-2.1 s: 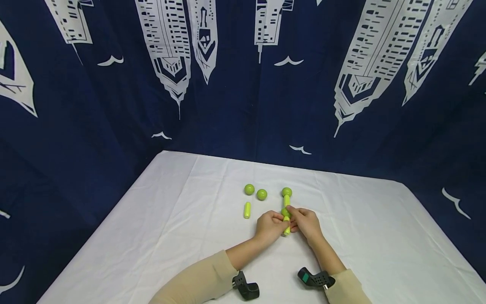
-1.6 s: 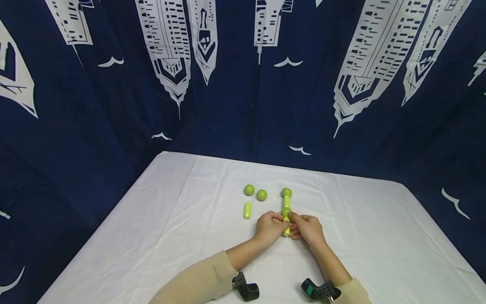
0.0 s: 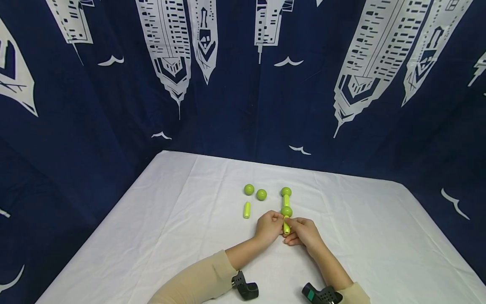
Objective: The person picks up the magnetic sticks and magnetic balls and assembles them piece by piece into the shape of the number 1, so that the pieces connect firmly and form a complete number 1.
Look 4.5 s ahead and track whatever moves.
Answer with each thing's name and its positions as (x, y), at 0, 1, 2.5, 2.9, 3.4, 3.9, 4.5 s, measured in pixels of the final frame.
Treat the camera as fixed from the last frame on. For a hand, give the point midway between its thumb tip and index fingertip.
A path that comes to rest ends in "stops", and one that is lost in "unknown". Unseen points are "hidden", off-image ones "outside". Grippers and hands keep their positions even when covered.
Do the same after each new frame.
green magnetic ball-and-stick chain: (286, 211) (288, 206) (286, 199) stops
left hand: (289, 218) (276, 202) (270, 191) (269, 194) (270, 194) (272, 194) (275, 201)
right hand: (290, 222) (292, 217) (290, 209) stops

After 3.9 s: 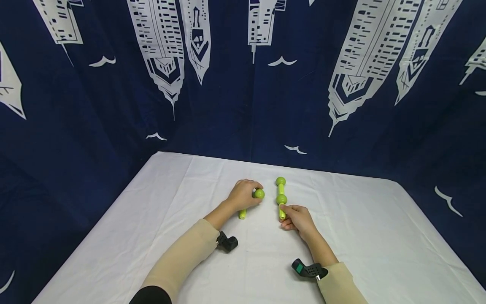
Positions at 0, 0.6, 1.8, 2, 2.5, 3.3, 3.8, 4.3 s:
green magnetic ball: (259, 194) (263, 200) (271, 216) (272, 219) (275, 223) (280, 222) (283, 225) (283, 223)
left hand: (267, 194) (270, 201) (280, 217) (280, 220) (284, 225) (286, 223) stops

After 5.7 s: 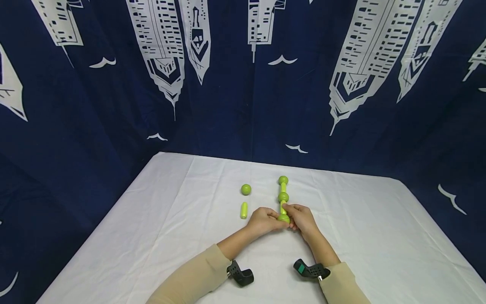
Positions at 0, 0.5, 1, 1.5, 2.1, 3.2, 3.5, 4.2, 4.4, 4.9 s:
lime-green magnetic stick: (245, 210) (245, 210) (245, 210) (245, 210) (245, 210) (245, 210) (244, 211) (246, 211) (249, 213) (261, 221)
left hand: (289, 224) (289, 222) (289, 221) (289, 221) (289, 222) (248, 202) (248, 204) (252, 210) (255, 211) (268, 218)

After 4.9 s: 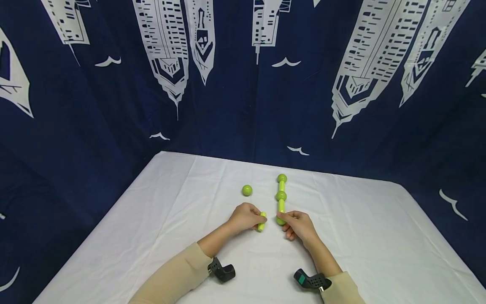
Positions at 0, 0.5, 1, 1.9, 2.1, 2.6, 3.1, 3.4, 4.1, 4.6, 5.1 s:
lime-green magnetic stick: (262, 222) (275, 231) (279, 234) stops
left hand: (269, 219) (281, 228) (285, 231) stops
right hand: (284, 216) (285, 216) (285, 217) (285, 217) (285, 218) (285, 217) (285, 217) (285, 217) (285, 216) (288, 220) (288, 228)

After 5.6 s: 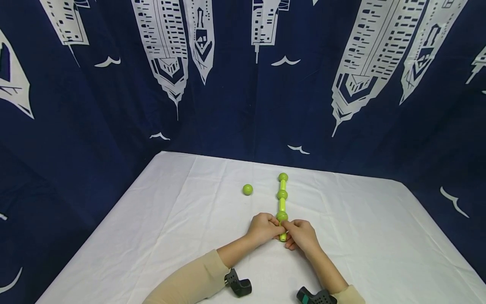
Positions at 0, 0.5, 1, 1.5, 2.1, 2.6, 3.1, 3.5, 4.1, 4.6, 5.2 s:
green magnetic ball: (282, 217) (282, 217) (281, 216) (282, 216) (285, 213) (286, 209) stops
lime-green magnetic stick: (283, 231) (283, 232) (282, 232) (283, 230) (285, 227) (288, 224) stops
green magnetic ball: (248, 190) (248, 190) (248, 190) (248, 190) (248, 188) (248, 189) (248, 189) (248, 190) (250, 196) (258, 205) (270, 218)
left hand: (287, 228) (289, 230) (269, 208) (251, 189) (254, 189) (255, 188) (256, 189) (256, 190) (257, 195) (266, 205) (279, 218)
right hand: (288, 227) (288, 229) (286, 227) (287, 226) (290, 224) (293, 219) stops

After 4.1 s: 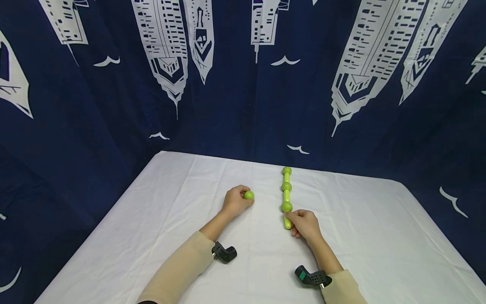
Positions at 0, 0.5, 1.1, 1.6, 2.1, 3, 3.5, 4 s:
green magnetic ball: (249, 196) (258, 205) (269, 218) (275, 223) (279, 226) (284, 229) stops
left hand: (257, 196) (266, 205) (278, 219) (284, 225) (286, 227) (292, 231) stops

